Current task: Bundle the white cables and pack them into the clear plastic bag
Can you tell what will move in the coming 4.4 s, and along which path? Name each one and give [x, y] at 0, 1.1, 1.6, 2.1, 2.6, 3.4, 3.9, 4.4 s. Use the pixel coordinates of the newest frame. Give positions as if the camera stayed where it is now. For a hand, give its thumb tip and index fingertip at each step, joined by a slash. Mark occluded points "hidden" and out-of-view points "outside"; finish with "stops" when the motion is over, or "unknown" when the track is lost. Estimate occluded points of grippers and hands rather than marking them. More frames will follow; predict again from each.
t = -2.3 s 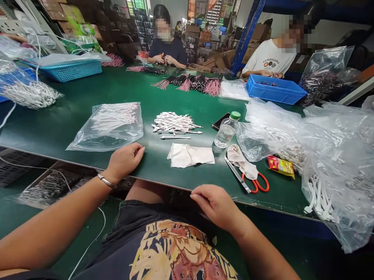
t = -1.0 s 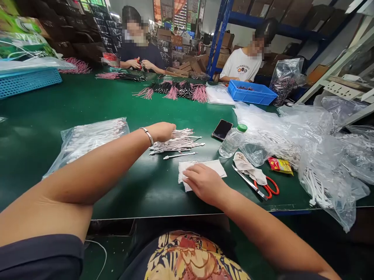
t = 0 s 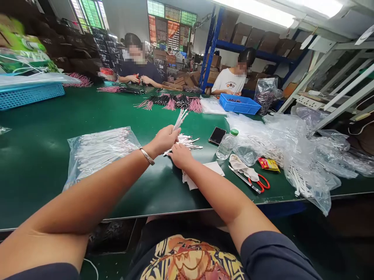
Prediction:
bundle of white cables: [180, 121] [197, 144] [194, 145] [193, 145] [190, 148] [194, 148] [192, 153] [183, 165]
left hand: [180, 129]/[178, 137] [181, 151]/[190, 155] [184, 157]/[187, 156] [187, 164]/[187, 162] [188, 161]/[185, 169] [185, 162]/[182, 168] [186, 161]/[183, 167] [188, 154]/[191, 156]
right hand: [169, 154]/[170, 148] [194, 129]/[192, 136] [190, 136]/[185, 140] [185, 142]/[180, 145] [183, 143]/[180, 148] [188, 148]/[186, 151] [190, 149]/[189, 152] [175, 169]/[170, 177]

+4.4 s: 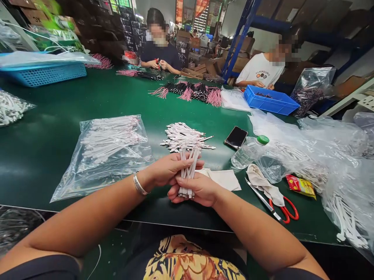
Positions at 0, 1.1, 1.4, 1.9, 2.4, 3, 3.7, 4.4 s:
left hand: [196, 161]/[201, 161] [193, 163]/[199, 164] [192, 161]/[193, 170] [191, 161]/[194, 171] [191, 161]/[193, 167] [191, 160]/[189, 162] [191, 162]/[187, 163] [190, 159]/[194, 161]

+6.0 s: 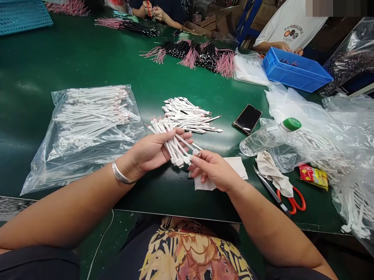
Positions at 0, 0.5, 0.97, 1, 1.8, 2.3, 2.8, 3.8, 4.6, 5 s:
bundle of white cables: [172, 143] [173, 145] [172, 145] [172, 145] [173, 146] [174, 146] [175, 147] [178, 150] [184, 176] [180, 183]
left hand: [175, 132]/[183, 131] [177, 134]/[184, 131] [177, 133]/[184, 133] [177, 133]/[184, 133] [177, 134]/[183, 132] [177, 134]/[184, 132] [178, 134]/[183, 133] [180, 135]/[185, 135] [188, 155]/[194, 159] [184, 165]/[188, 168]
right hand: [191, 156]/[192, 163] [186, 163]/[187, 165] [190, 156]/[192, 164] [191, 156]/[192, 164] [184, 161]/[184, 166] [180, 168]/[177, 162] [179, 167]/[179, 169] [177, 177]/[179, 178] [184, 211]/[177, 209] [180, 218]/[177, 220]

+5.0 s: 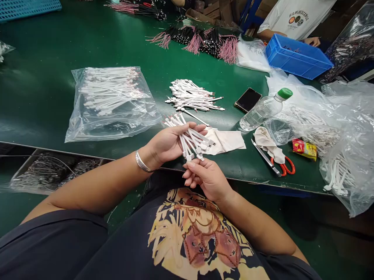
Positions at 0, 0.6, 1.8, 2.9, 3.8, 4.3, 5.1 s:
bundle of white cables: [188, 138] [180, 130] [180, 129] [184, 173] stops
single white cable: hidden [184, 150] [187, 144] [211, 148] stops
left hand: [190, 125]/[194, 125] [184, 118]/[187, 118] [182, 118]/[186, 116] [191, 183]/[203, 176] [181, 172]/[178, 188] [187, 174]/[184, 190] [188, 175]/[183, 194]
right hand: [188, 162]/[185, 168] [189, 165]/[187, 171] [187, 155]/[186, 164] [189, 183]/[174, 190] [173, 185]/[168, 193] [174, 187]/[172, 200] [175, 186]/[175, 196]

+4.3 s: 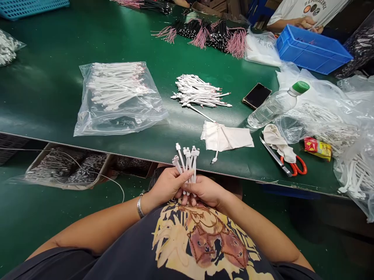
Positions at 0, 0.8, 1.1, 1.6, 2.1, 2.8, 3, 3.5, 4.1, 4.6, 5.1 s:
bundle of white cables: [187, 168] [188, 168] [190, 167] [192, 168] [187, 162] [190, 160] [185, 157] [195, 152] [193, 152] stops
slim metal knife: [275, 156] [275, 156] [275, 156] [275, 156] [275, 156] [275, 156] [275, 156] [270, 153] [218, 152] [220, 150] [227, 156]
left hand: [192, 171]/[189, 186] [194, 171]/[188, 190] [196, 174]/[199, 177] [203, 167]/[207, 171] [197, 160]/[204, 158] [194, 151]/[192, 158] [197, 153]/[194, 158] [204, 148]/[201, 153] [203, 148]/[200, 155] [202, 148]/[200, 154] [200, 148]/[199, 152]
right hand: [180, 183]/[178, 196] [181, 182]/[180, 192] [180, 186]/[179, 201] [181, 183]/[177, 196] [210, 152]/[210, 163] [201, 156]/[198, 160] [214, 159]/[210, 163] [274, 154]/[268, 150] [218, 159]/[212, 143] [220, 154]/[211, 143] [222, 151]/[211, 140]

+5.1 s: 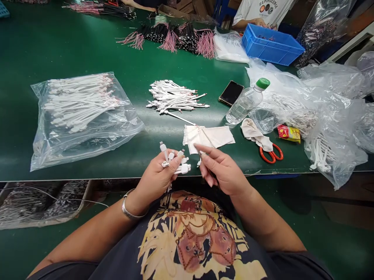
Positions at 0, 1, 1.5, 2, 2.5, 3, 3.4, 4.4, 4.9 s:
bundle of white cables: [174, 163] [174, 164] [177, 162] [178, 165] [170, 160] [170, 159] [170, 159] [166, 159] [165, 166]
slim metal knife: [206, 163] [248, 142] [253, 148] [253, 148] [246, 143] [242, 146] [195, 158] [194, 171] [240, 151]
left hand: [181, 157]/[182, 161] [181, 161]/[180, 163] [185, 160]/[183, 163] [187, 159]/[185, 163] [185, 159]/[176, 166] [184, 157]/[179, 164] [184, 157]/[178, 165] [179, 156]/[174, 164] [180, 161]/[172, 168]
right hand: [202, 157]/[192, 147] [243, 139]/[246, 133] [190, 164]/[185, 159] [189, 163]/[186, 154] [244, 144]/[244, 143] [246, 148]/[249, 150] [202, 167]/[196, 153] [201, 174]/[189, 165] [189, 187]/[184, 163]

